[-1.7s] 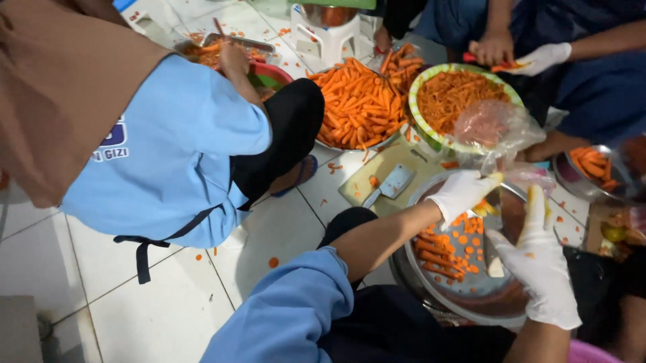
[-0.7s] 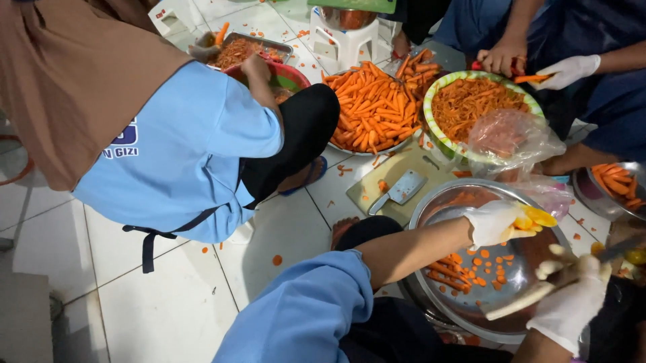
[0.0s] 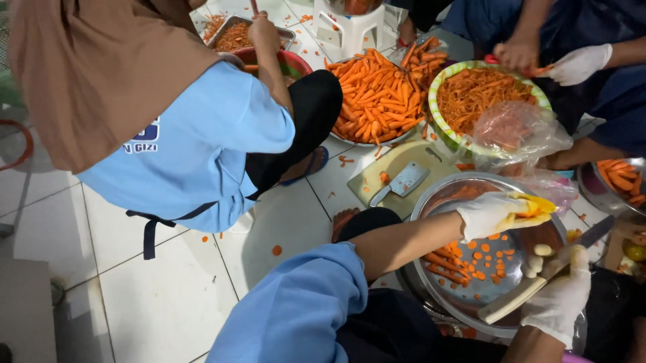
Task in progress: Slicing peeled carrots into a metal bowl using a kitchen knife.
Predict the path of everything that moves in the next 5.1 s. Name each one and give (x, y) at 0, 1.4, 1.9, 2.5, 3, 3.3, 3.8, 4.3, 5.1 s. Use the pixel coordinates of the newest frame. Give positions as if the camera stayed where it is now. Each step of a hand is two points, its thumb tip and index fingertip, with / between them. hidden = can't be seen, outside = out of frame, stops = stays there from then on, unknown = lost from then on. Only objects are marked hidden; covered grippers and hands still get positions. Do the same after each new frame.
kitchen knife with pale handle: (548, 270) (548, 264) (545, 269) (537, 271) (535, 273) (538, 273) (541, 274) stops
peeled carrot piece: (529, 210) (544, 249) (543, 260) (542, 259) (543, 260) (541, 260) (546, 261) (549, 263) (561, 269)
left hand: (525, 207)/(543, 203) (530, 237)/(531, 232) (527, 242)/(526, 239) (518, 251)/(528, 250) (517, 254)/(527, 253) (518, 255)/(528, 254) (521, 255)/(531, 253) (525, 257)/(535, 255) (546, 267)/(549, 266)
right hand: (574, 250)/(568, 265) (538, 265)/(571, 254) (534, 274)/(559, 260) (523, 275)/(562, 263) (521, 279)/(561, 262) (523, 279)/(562, 263) (526, 280)/(564, 264) (533, 281)/(568, 266) (535, 276)/(563, 267)

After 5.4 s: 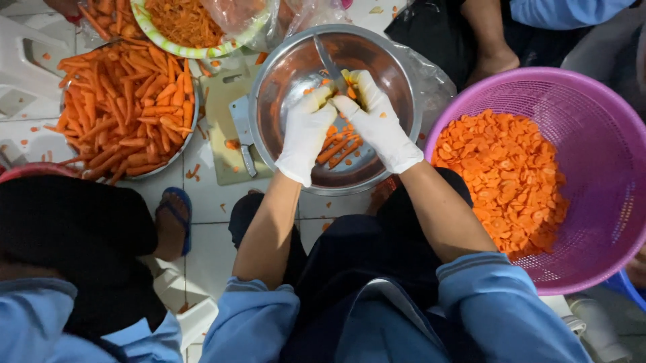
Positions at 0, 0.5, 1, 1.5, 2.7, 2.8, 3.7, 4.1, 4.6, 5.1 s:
kitchen knife with pale handle: (341, 87) (341, 99) (336, 90) (337, 92) (333, 98) (334, 97) (329, 101) (331, 99) (344, 86) (368, 106)
peeled carrot piece: (349, 91) (338, 82) (343, 87) (342, 81) (340, 87) (343, 87) (333, 83) (339, 87) (350, 85) (340, 81)
left hand: (336, 105)/(332, 91) (326, 94)/(326, 93) (337, 104)/(336, 97) (325, 93)/(324, 86) (328, 103)/(329, 97) (330, 103)/(330, 94) (327, 99)/(324, 83) (330, 103)/(329, 93) (343, 97)/(343, 90) (332, 93)/(333, 73)
right hand: (336, 99)/(342, 79) (333, 111)/(341, 69) (331, 104)/(337, 79) (334, 105)/(342, 73) (330, 111)/(339, 74) (327, 105)/(338, 70) (333, 120)/(340, 75) (327, 112)/(335, 77) (335, 93)/(343, 81) (361, 79)/(358, 62)

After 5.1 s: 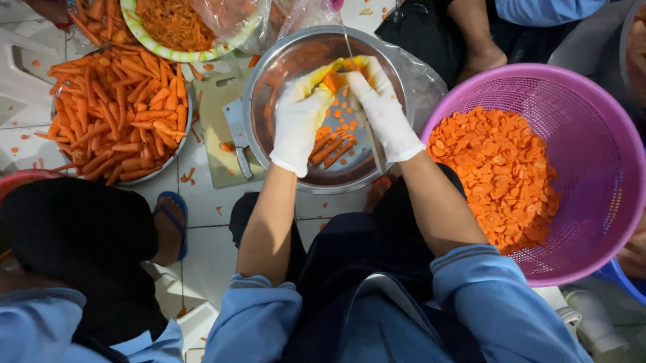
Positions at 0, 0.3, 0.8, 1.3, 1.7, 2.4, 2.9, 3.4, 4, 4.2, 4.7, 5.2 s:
kitchen knife with pale handle: (360, 106) (331, 100) (330, 102) (331, 96) (332, 93) (338, 84) (339, 82) (341, 97) (327, 95) (329, 95) (331, 91) (331, 88)
peeled carrot piece: (332, 82) (330, 82) (329, 83) (338, 86) (342, 86) (349, 86) (349, 83) (334, 80) (331, 79) (329, 80) (327, 77) (324, 83)
left hand: (325, 93)/(326, 74) (315, 99)/(319, 83) (318, 98)/(319, 79) (323, 102)/(325, 87) (328, 103)/(327, 86) (336, 107)/(336, 85) (334, 105)/(334, 80) (324, 92)/(324, 72) (316, 95)/(321, 81) (324, 81)/(315, 82) (324, 80)/(318, 69) (316, 87)/(313, 69)
right hand: (353, 79)/(350, 63) (328, 116)/(336, 69) (326, 118)/(334, 73) (330, 112)/(337, 74) (333, 109)/(338, 76) (336, 97)/(343, 84) (335, 96)/(341, 76) (334, 101)/(334, 69) (329, 114)/(333, 68) (328, 111)/(338, 64) (329, 105)/(334, 65) (326, 103)/(331, 65)

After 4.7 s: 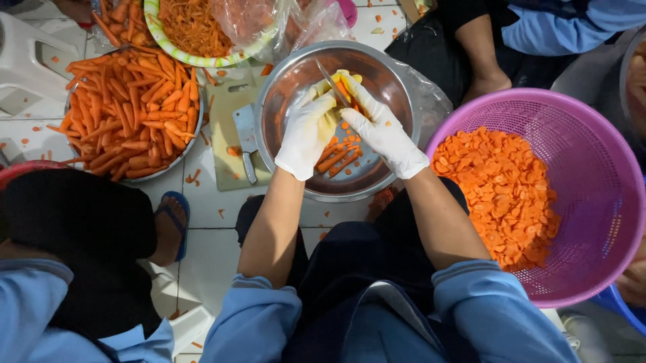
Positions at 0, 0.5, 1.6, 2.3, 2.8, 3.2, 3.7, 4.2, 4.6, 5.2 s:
kitchen knife with pale handle: (344, 103) (344, 100) (335, 113) (336, 112) (337, 109) (336, 111) stops
peeled carrot piece: (342, 90) (337, 95) (334, 93) (336, 95) (340, 95) (339, 96) (339, 101) (342, 103) (345, 107) (344, 110)
left hand: (339, 92)/(335, 82) (329, 99)/(328, 82) (327, 99)/(323, 87) (328, 104)/(323, 95) (334, 110)/(334, 99) (332, 102)/(331, 97) (332, 107)/(331, 107) (336, 113)/(335, 118) (335, 114)/(335, 117) (338, 114)/(336, 109)
right hand: (342, 116)/(348, 79) (340, 114)/(345, 79) (335, 131)/(343, 86) (336, 130)/(342, 86) (330, 123)/(344, 80) (329, 127)/(341, 82) (331, 129)/(342, 87) (330, 130)/(342, 86) (330, 131)/(342, 94) (328, 131)/(338, 95)

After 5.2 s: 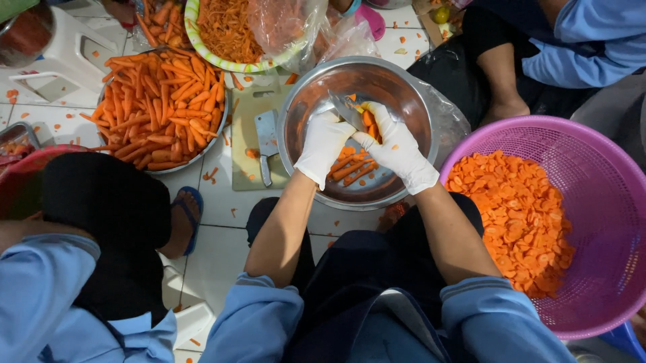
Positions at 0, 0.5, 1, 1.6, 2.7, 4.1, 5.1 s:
kitchen knife with pale handle: (356, 122) (356, 123) (362, 117) (377, 131) (354, 127) (357, 119) (361, 115)
peeled carrot piece: (367, 120) (368, 122) (371, 121) (363, 103) (351, 110) (361, 107) (371, 111)
left hand: (361, 123)/(360, 119) (358, 124)/(355, 120) (358, 120)/(353, 113) (359, 110)/(360, 105) (334, 98)/(340, 92) (319, 88)/(338, 90) (351, 83)/(351, 103)
right hand: (351, 138)/(363, 106) (354, 139)/(366, 114) (356, 130)/(367, 115) (374, 114)/(372, 95) (344, 143)/(355, 100) (350, 136)/(368, 95) (353, 131)/(366, 100)

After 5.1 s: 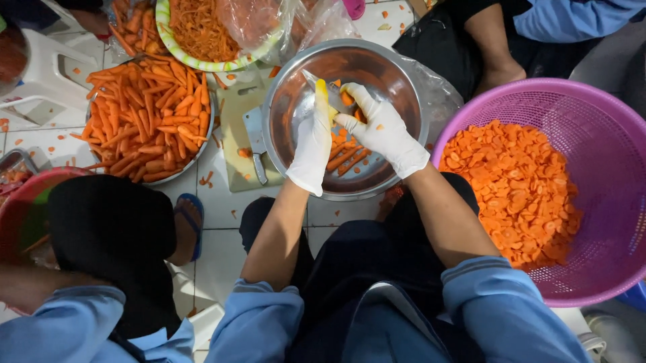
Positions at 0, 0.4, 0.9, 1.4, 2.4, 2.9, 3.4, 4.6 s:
kitchen knife with pale handle: (338, 104) (338, 97) (343, 95) (340, 99) (336, 107) (337, 103) (369, 92) (366, 109)
left hand: (320, 72)/(327, 92) (322, 84)/(335, 102) (327, 89)/(340, 98) (324, 94)/(331, 94) (292, 85)/(297, 82) (293, 88)/(312, 96) (308, 150)/(312, 149) (311, 77)/(308, 72)
right hand: (332, 122)/(342, 88) (332, 115)/(342, 86) (337, 112)/(348, 93) (346, 109)/(353, 82) (339, 121)/(346, 78) (342, 119)/(339, 79) (354, 96)/(362, 62) (356, 74)/(350, 55)

